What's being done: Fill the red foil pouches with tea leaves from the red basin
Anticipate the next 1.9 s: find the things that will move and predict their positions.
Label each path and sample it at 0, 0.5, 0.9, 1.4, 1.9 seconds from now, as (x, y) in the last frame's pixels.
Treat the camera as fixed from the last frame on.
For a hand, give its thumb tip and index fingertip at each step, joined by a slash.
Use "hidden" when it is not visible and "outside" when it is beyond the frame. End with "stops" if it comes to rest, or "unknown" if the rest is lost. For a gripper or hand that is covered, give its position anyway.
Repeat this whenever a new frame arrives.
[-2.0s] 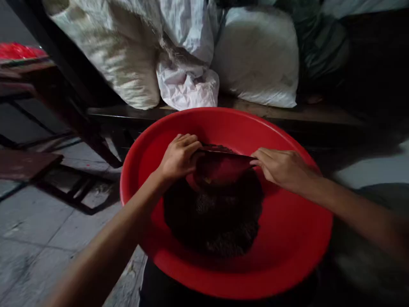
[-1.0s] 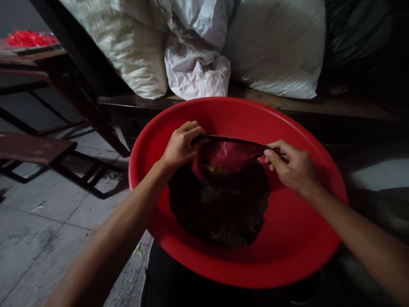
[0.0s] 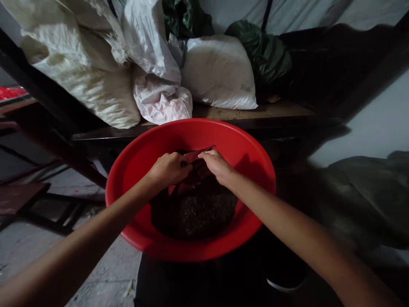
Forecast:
red foil pouch: (192, 169) (183, 167) (179, 163) (323, 51) (220, 139)
left hand: (188, 166)/(189, 169) (190, 156)/(184, 165) (162, 138)/(158, 143) outside (174, 141)/(175, 153)
right hand: (196, 154)/(193, 159) (190, 151)/(188, 159) (206, 154)/(207, 166) (243, 146)/(223, 151) (253, 112)/(257, 118)

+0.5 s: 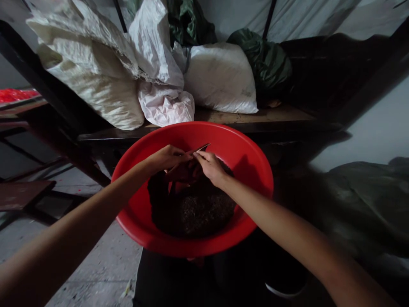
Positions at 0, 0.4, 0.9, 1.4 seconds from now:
red foil pouch: (185, 167) (182, 164) (310, 68) (221, 142)
left hand: (193, 157)/(187, 166) (167, 139)/(163, 144) outside (178, 143)/(178, 154)
right hand: (192, 152)/(190, 160) (207, 156)/(208, 167) (243, 149)/(223, 154) (253, 118)/(257, 123)

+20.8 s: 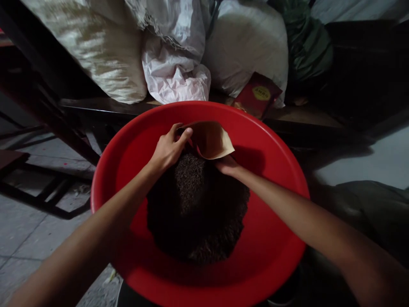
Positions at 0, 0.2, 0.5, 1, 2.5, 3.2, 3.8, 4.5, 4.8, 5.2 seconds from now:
red foil pouch: (208, 140) (207, 140) (210, 136) (202, 141) (202, 143) (210, 142) (202, 141) (203, 143) (206, 143) (199, 146)
left hand: (190, 127)/(188, 127) (186, 127)/(182, 116) (187, 131)/(193, 128) (188, 146)/(199, 134) (189, 151)/(201, 139) (191, 147)/(200, 129) (183, 146)/(197, 130) (184, 147)/(197, 131) (181, 147)/(195, 139) (184, 180)/(180, 171)

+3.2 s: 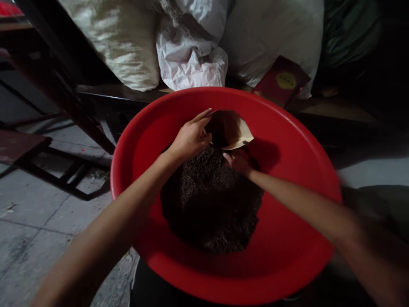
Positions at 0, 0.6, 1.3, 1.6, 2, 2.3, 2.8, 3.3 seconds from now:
red foil pouch: (228, 130) (219, 129) (219, 132) (222, 132) (215, 135) (207, 135) (199, 138) (207, 134)
left hand: (207, 135)/(218, 117) (198, 134)/(214, 117) (199, 135)/(214, 118) (195, 135)/(210, 127) (195, 170)/(190, 161) (194, 188)/(190, 169) (209, 186)/(207, 172) (204, 150)/(216, 134)

